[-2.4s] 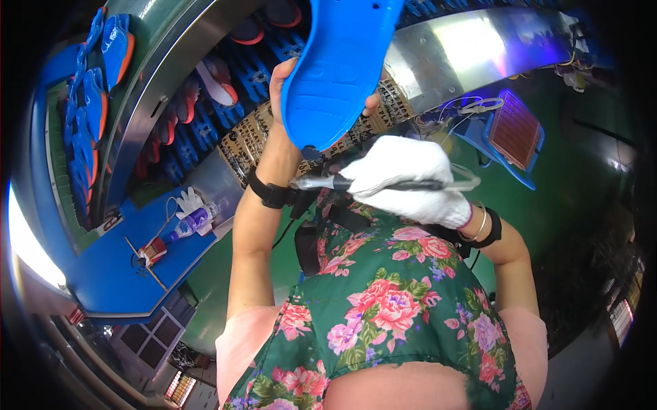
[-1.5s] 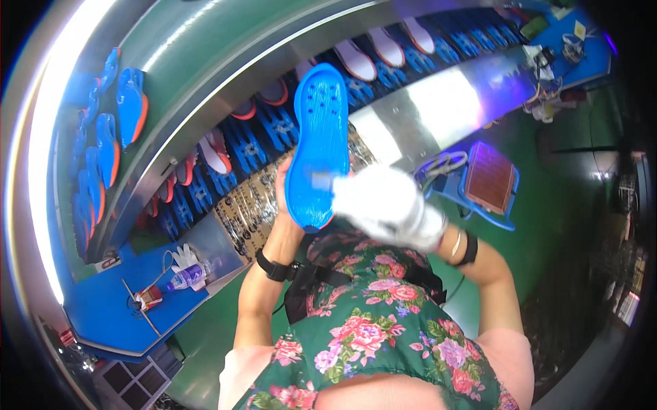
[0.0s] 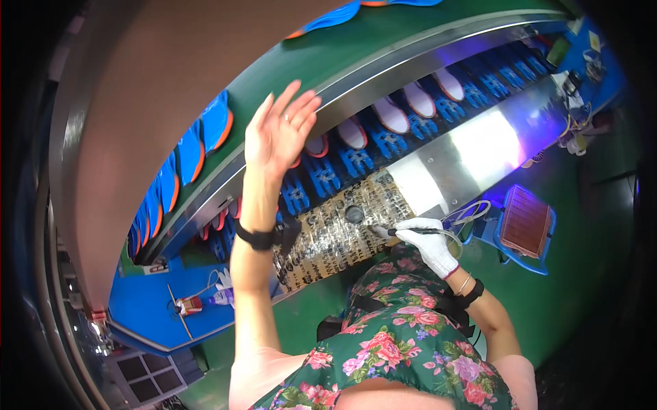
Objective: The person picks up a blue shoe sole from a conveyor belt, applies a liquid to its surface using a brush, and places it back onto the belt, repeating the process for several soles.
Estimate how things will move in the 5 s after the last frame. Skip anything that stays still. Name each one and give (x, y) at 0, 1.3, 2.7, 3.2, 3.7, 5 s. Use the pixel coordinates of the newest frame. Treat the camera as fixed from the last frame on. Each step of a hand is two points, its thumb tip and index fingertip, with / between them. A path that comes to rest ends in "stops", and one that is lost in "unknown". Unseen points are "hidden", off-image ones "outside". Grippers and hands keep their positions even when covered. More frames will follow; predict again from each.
glue brush with black handle and tube: (395, 232) (393, 204) (342, 196) (343, 229) (353, 236) (370, 258)
blue shoe sole with orange edge: (326, 19) (321, 196) (340, 213) (335, 206) (327, 201) (367, 208)
left hand: (268, 95)/(300, 84) (316, 204)/(334, 190) (299, 208)/(340, 183) (290, 207)/(350, 192) (282, 198)/(341, 185) (324, 170)/(381, 188)
right hand: (401, 235)/(398, 227) (414, 211)/(413, 198) (358, 229)/(346, 217) (361, 254)/(349, 246) (367, 260)/(361, 248) (385, 273)/(377, 269)

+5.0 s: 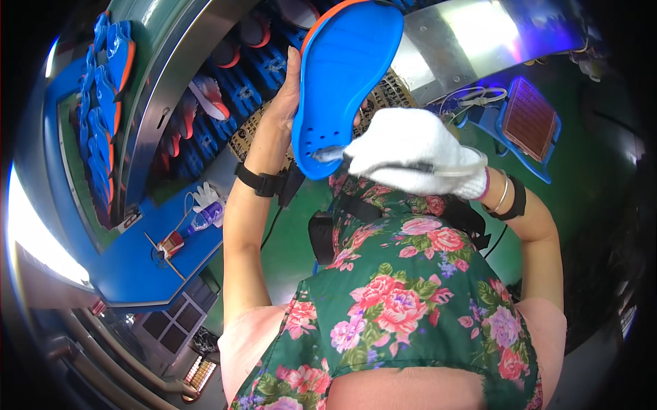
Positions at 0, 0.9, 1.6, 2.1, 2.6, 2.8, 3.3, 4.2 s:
glue brush with black handle and tube: (349, 157) (385, 104) (349, 35) (345, 90) (353, 63) (346, 123) (356, 110) (373, 174)
blue shoe sole with orange edge: (339, 87) (353, 75) (360, 76) (339, 61) (313, 49) (306, 39) (315, 42) (374, 51)
left hand: (273, 48)/(357, 61) (290, 96)/(354, 80) (332, 101)/(369, 79) (304, 97)/(354, 70) (276, 79)/(337, 41) (272, 77)/(333, 38) (263, 74)/(339, 37) (303, 66)/(383, 62)
right hand: (372, 175)/(361, 172) (403, 125)/(400, 112) (372, 101)/(351, 78) (376, 113)/(364, 93) (371, 106)/(360, 88) (368, 133)/(361, 121) (374, 147)/(364, 134) (396, 188)/(388, 181)

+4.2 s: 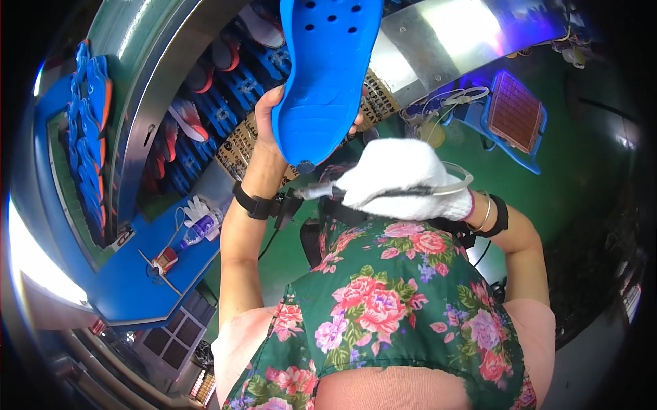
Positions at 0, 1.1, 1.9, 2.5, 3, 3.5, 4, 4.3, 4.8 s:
glue brush with black handle and tube: (339, 190) (336, 176) (342, 160) (345, 116) (359, 118) (384, 111) (396, 101) (395, 69) (303, 61)
blue shoe sole with orange edge: (323, 72) (311, 65) (305, 79) (125, 42) (99, 64) stops
blue shoe sole with orange edge: hidden hidden hidden hidden hidden hidden outside (241, 63) (287, 97)
left hand: (267, 86)/(349, 72) (253, 76)/(346, 67) (266, 95)/(330, 77) (114, 84)/(137, 33) (134, 32)/outside unknown
right hand: (363, 202)/(354, 196) (358, 190)/(353, 184) (372, 165)/(360, 157) (361, 120)/(354, 109) (370, 123)/(365, 115) (394, 115)/(390, 107) (408, 110)/(405, 99) (423, 85)/(425, 73) (339, 88)/(331, 64)

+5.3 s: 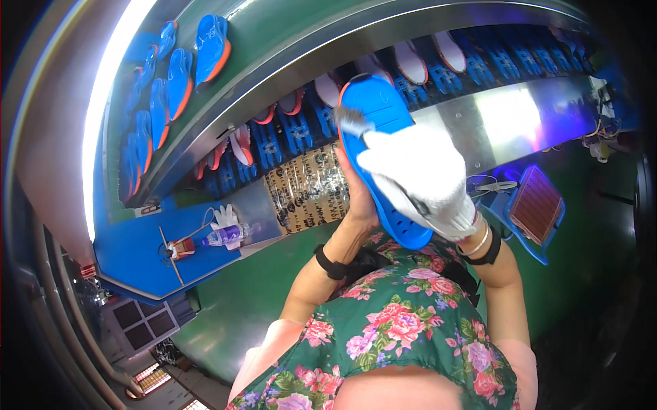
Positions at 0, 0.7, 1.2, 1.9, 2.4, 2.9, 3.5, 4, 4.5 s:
glue brush with black handle and tube: (369, 132) (365, 164) (379, 192) (384, 205) (392, 196) (387, 222) (412, 173) (417, 155) (387, 162)
blue shoe sole with orange edge: (382, 159) (364, 156) (360, 148) (348, 133) (372, 136) (367, 148) (384, 168) (390, 155) (387, 161)
left hand: (330, 149)/(381, 130) (318, 160)/(356, 141) (306, 142)/(376, 135) (292, 132)/(352, 118) (317, 108)/(386, 119) (325, 114)/(385, 132) (365, 167)/(391, 169) (339, 160)/(398, 145) (364, 171)/(395, 162)
right hand: (387, 178)/(379, 163) (382, 199)/(372, 187) (398, 215)/(394, 201) (400, 224)/(396, 215) (400, 225)/(393, 215) (402, 229)/(399, 222) (423, 186)/(422, 177) (428, 182)/(430, 170) (406, 195)/(396, 174)

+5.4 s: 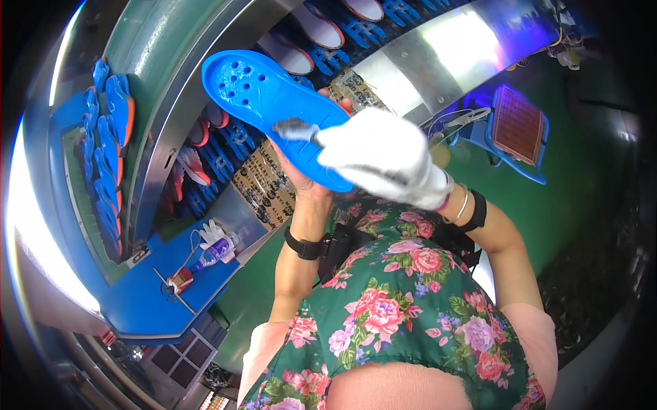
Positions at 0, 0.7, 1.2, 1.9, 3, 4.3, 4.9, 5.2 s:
glue brush with black handle and tube: (316, 135) (335, 172) (349, 197) (356, 172) (347, 206) (374, 118) (358, 135) (383, 125)
blue shoe sole with orange edge: (284, 115) (295, 106) (308, 104) (350, 112) (329, 101) (180, 131) (145, 89) (129, 79)
left hand: (259, 134)/(318, 94) (258, 124)/(329, 89) (263, 128)/(345, 99) (292, 106)/(355, 98) (287, 105)/(351, 96) (150, 196)/(204, 95) (135, 128)/(153, 82) outside
right hand: (342, 166)/(329, 155) (355, 198)/(339, 192) (368, 201)/(366, 194) (377, 202)/(369, 195) (368, 203)/(365, 194) (391, 135)/(388, 124) (372, 141)/(367, 131) (395, 129)/(390, 120)

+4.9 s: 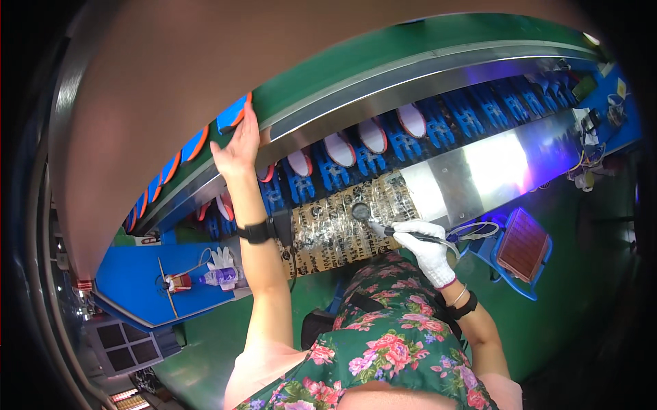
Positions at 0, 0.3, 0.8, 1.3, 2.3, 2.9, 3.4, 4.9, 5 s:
glue brush with black handle and tube: (389, 231) (410, 228) (442, 223) (441, 214) (373, 193) (372, 210) (362, 231) (365, 291) (372, 265)
blue shoe sole with orange edge: (234, 113) (229, 99) stops
blue shoe sole with orange edge: (404, 14) (404, 14) (391, 5) (337, 143) (381, 227) (364, 229) (355, 220) (349, 209) (352, 210)
left hand: (210, 140)/(242, 110) (313, 67)/(333, 63) (381, 24)/(368, 19) (340, 178)/(313, 148) (333, 222)/(375, 199) (315, 220)/(360, 197) (312, 218)/(347, 196) (298, 184)/(364, 186) (303, 181)/(371, 188)
right hand: (398, 238)/(397, 230) (418, 233)/(416, 225) (447, 231)/(445, 223) (453, 223)/(451, 217) (384, 239)/(378, 222) (382, 239)/(374, 221) (372, 260)/(364, 250) (382, 300)/(377, 296) (383, 292)/(376, 285)

